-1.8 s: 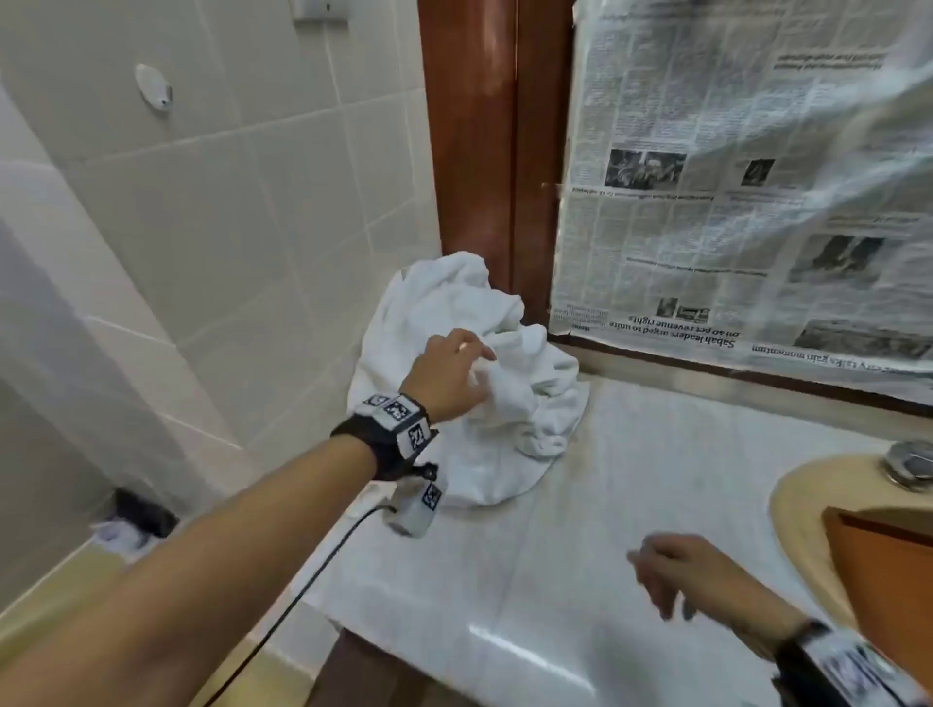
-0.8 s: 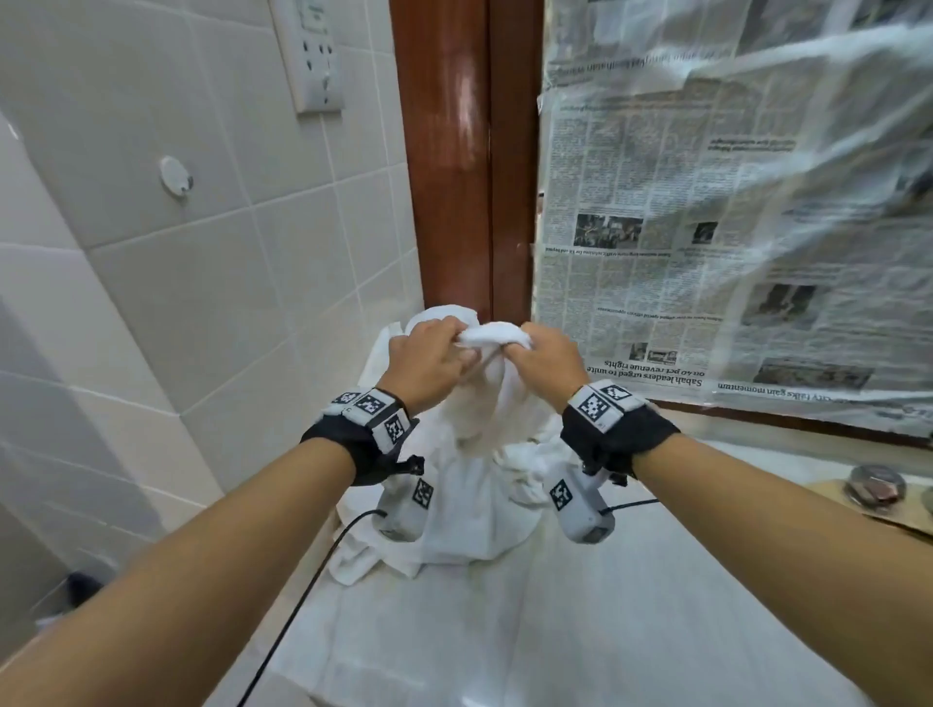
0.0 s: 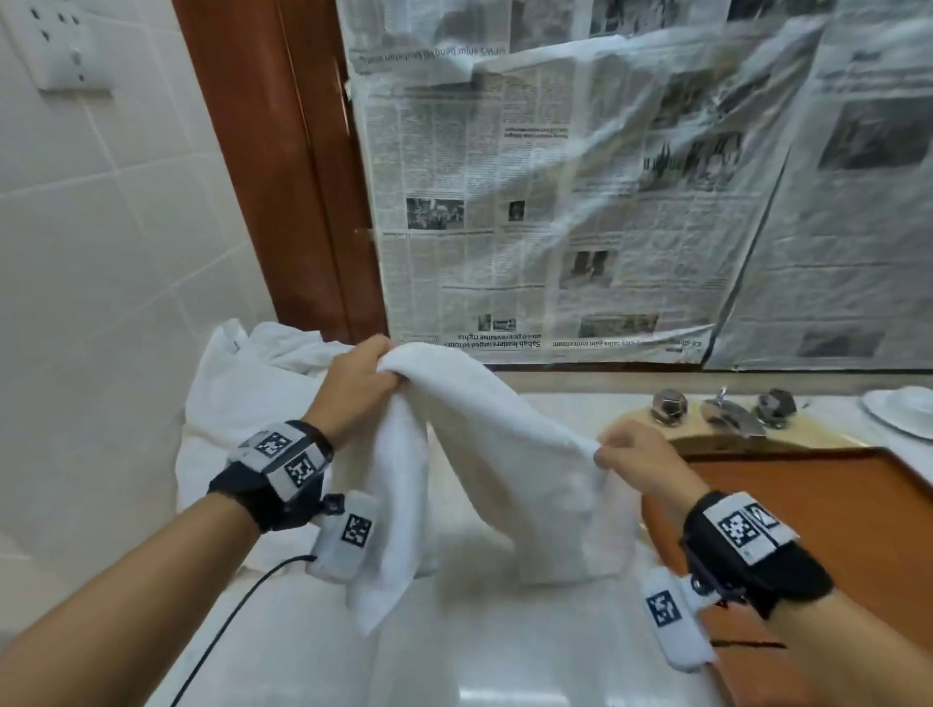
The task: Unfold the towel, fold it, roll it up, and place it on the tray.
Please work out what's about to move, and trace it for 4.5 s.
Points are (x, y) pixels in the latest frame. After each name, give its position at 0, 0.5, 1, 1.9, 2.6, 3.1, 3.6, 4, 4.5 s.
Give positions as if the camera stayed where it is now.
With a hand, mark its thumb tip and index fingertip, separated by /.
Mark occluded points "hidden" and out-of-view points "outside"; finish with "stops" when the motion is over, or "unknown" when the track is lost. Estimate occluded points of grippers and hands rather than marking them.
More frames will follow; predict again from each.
white hand towel: (488, 452) (497, 557) (500, 584) (406, 566) (520, 446) (513, 491) (509, 466) (516, 493) (505, 499)
left hand: (397, 369)/(409, 364) (482, 478)/(496, 466) (429, 489)/(418, 501) (287, 484)/(279, 501) (489, 387)/(479, 364) (448, 521)/(435, 533) (420, 430)/(423, 433) (425, 538)/(402, 527) (437, 564)/(409, 566)
right hand: (593, 454)/(597, 448) (539, 515)/(538, 495) (530, 550)/(547, 515) (539, 576)/(538, 552) (574, 467)/(568, 462) (538, 535)/(539, 545) (610, 483)/(614, 477) (584, 546)/(614, 543) (568, 545)/(561, 539)

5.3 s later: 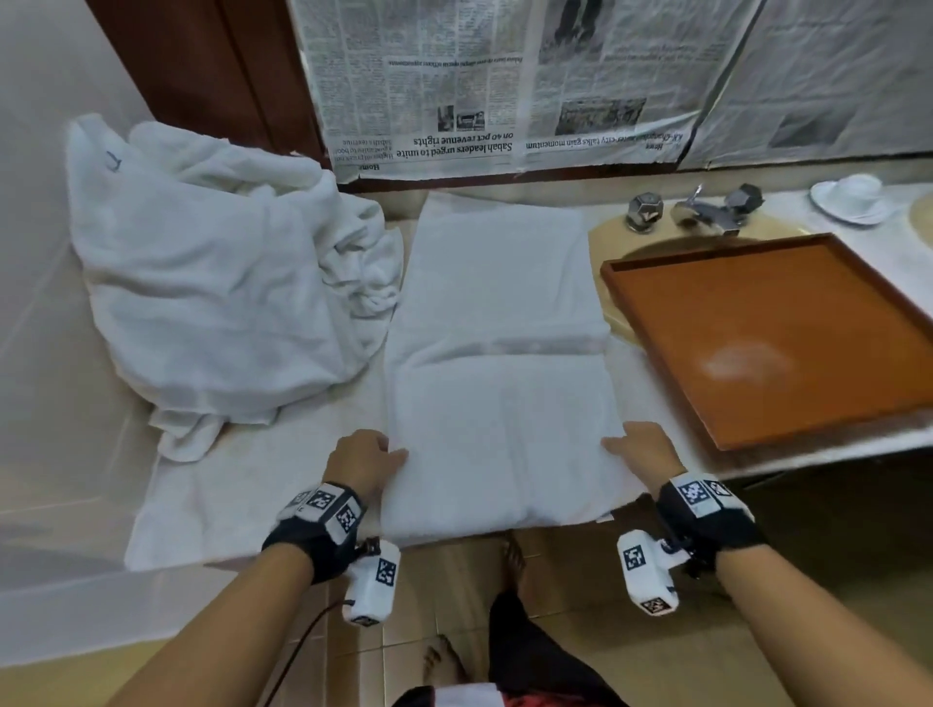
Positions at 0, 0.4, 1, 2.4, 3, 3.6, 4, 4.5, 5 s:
white hand towel: (500, 364) (508, 374) (500, 357) (498, 348) (513, 340) (519, 363) (507, 356) (497, 355) (495, 345)
left hand: (405, 451)/(385, 466) (419, 438)/(405, 463) (445, 404)/(423, 375) (426, 264)/(401, 247) (488, 297)/(471, 274) (502, 345)/(488, 326) (603, 339)/(589, 338) (615, 338)/(584, 335) (590, 313)/(578, 317)
right hand: (608, 445)/(608, 448) (616, 437)/(636, 441) (569, 390)/(584, 356) (512, 276)/(511, 254) (533, 295)/(533, 280) (551, 315)/(550, 307) (570, 249)/(571, 248) (556, 244)/(553, 240) (540, 224)/(536, 220)

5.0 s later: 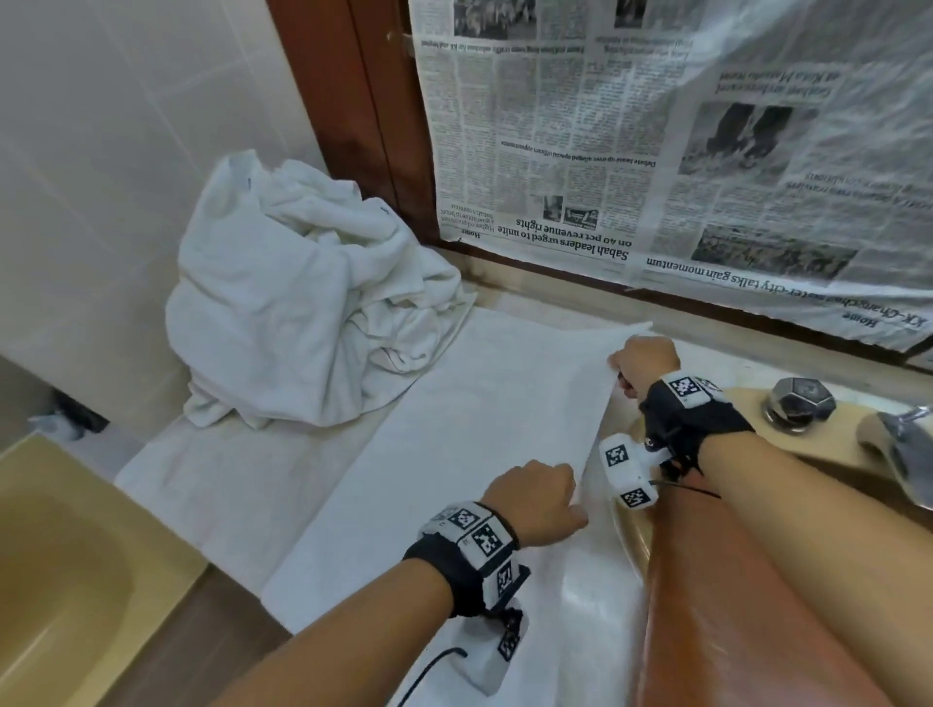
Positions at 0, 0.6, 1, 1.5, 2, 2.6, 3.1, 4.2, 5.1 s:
white hand towel: (459, 474) (431, 455) (435, 466) (462, 447) (469, 444) (448, 463) (426, 500) (444, 476) (469, 465)
left hand: (579, 507)/(562, 502) (365, 440)/(360, 444) (387, 429)/(381, 436) (425, 380)/(425, 388) (432, 370)/(430, 371) (409, 437)/(401, 432) (382, 521)/(361, 527) (324, 530)/(337, 514) (397, 477)/(385, 452)
right hand: (612, 360)/(611, 352) (434, 402)/(446, 386) (471, 384)/(479, 375) (523, 346)/(537, 328) (541, 340)/(551, 340) (452, 414)/(476, 391) (437, 436)/(468, 402) (498, 397)/(525, 368) (482, 397)/(499, 361)

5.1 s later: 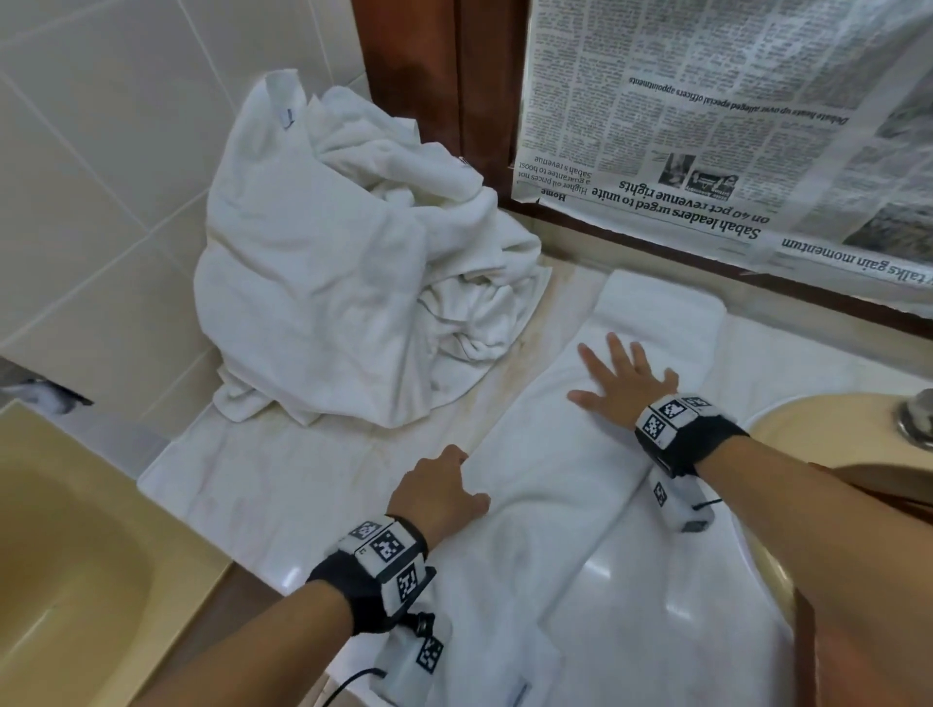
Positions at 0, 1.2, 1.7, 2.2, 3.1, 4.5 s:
white hand towel: (561, 474) (551, 462) (529, 484) (527, 485) (564, 496) (577, 472)
left hand: (487, 491)/(463, 456) (454, 515)/(453, 518) (384, 616)/(359, 605) (377, 567)/(368, 557) (482, 581)/(494, 523) (541, 496)/(561, 445)
right hand: (569, 393)/(583, 349) (545, 409)/(572, 360) (545, 412)/(557, 368) (504, 466)/(527, 410) (581, 380)/(593, 340) (612, 391)/(624, 350)

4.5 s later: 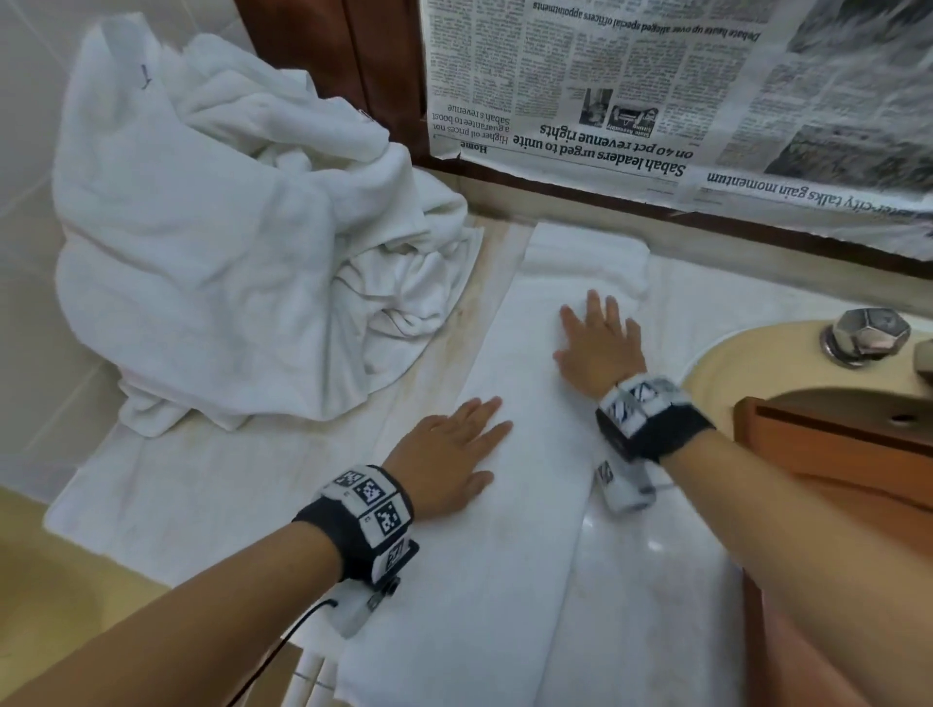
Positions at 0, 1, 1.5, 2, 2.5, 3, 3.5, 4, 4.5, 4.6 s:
white hand towel: (528, 437) (550, 448) (547, 423) (523, 452) (514, 472) (521, 464) (524, 461) (526, 456) (531, 438) (532, 439)
left hand: (492, 468)/(508, 413) (497, 532)/(503, 454) (482, 465)/(483, 403) (464, 580)/(477, 507) (455, 630)/(471, 540) (431, 595)/(438, 579) (423, 571)/(422, 573) (424, 583)/(433, 564) (447, 517)/(434, 502) (440, 524)/(439, 520)
right hand: (555, 351)/(564, 307) (533, 504)/(563, 433) (545, 597)/(576, 523) (527, 644)/(551, 584) (533, 645)/(526, 628) (542, 639)/(541, 626) (558, 637)/(539, 631) (547, 636)/(543, 614) (570, 590)/(558, 581) (553, 592)/(543, 583)

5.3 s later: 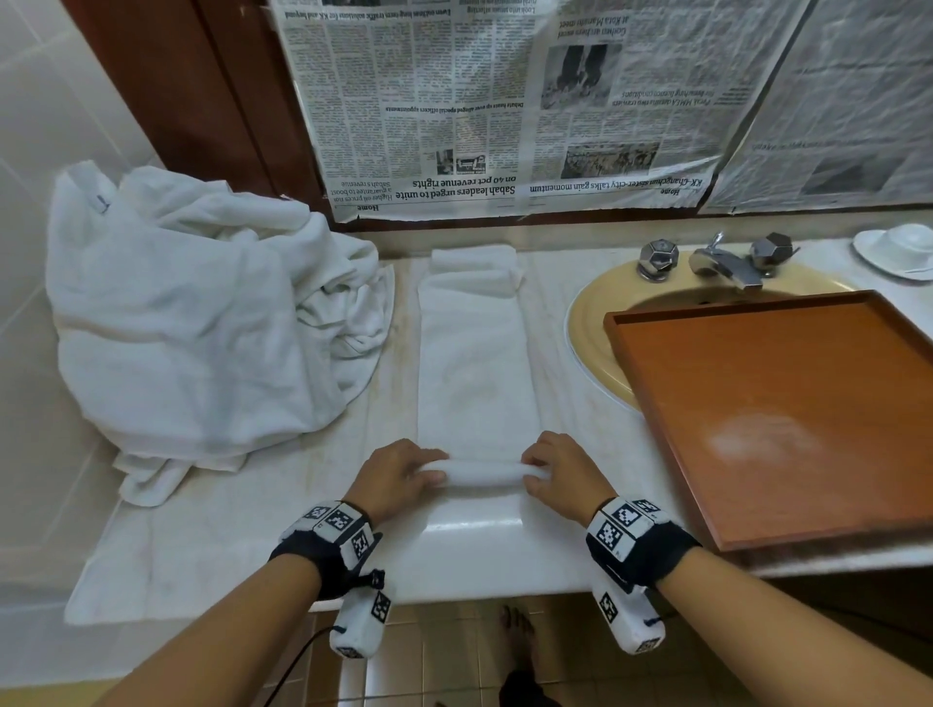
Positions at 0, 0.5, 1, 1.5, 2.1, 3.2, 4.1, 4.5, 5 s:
left hand: (446, 470)/(448, 450) (438, 499)/(442, 484) (438, 480)/(441, 476) (443, 462)/(439, 454) (462, 471)/(457, 454) (458, 448)/(457, 437) (475, 443)/(469, 433) (486, 454)/(478, 446) (481, 434)/(486, 402)
right hand: (524, 474)/(521, 464) (531, 519)/(523, 498) (522, 499)/(526, 496) (525, 472)/(527, 462) (507, 466)/(498, 453) (505, 449)/(504, 442) (512, 451)/(511, 438) (509, 452)/(503, 436) (505, 443)/(504, 424)

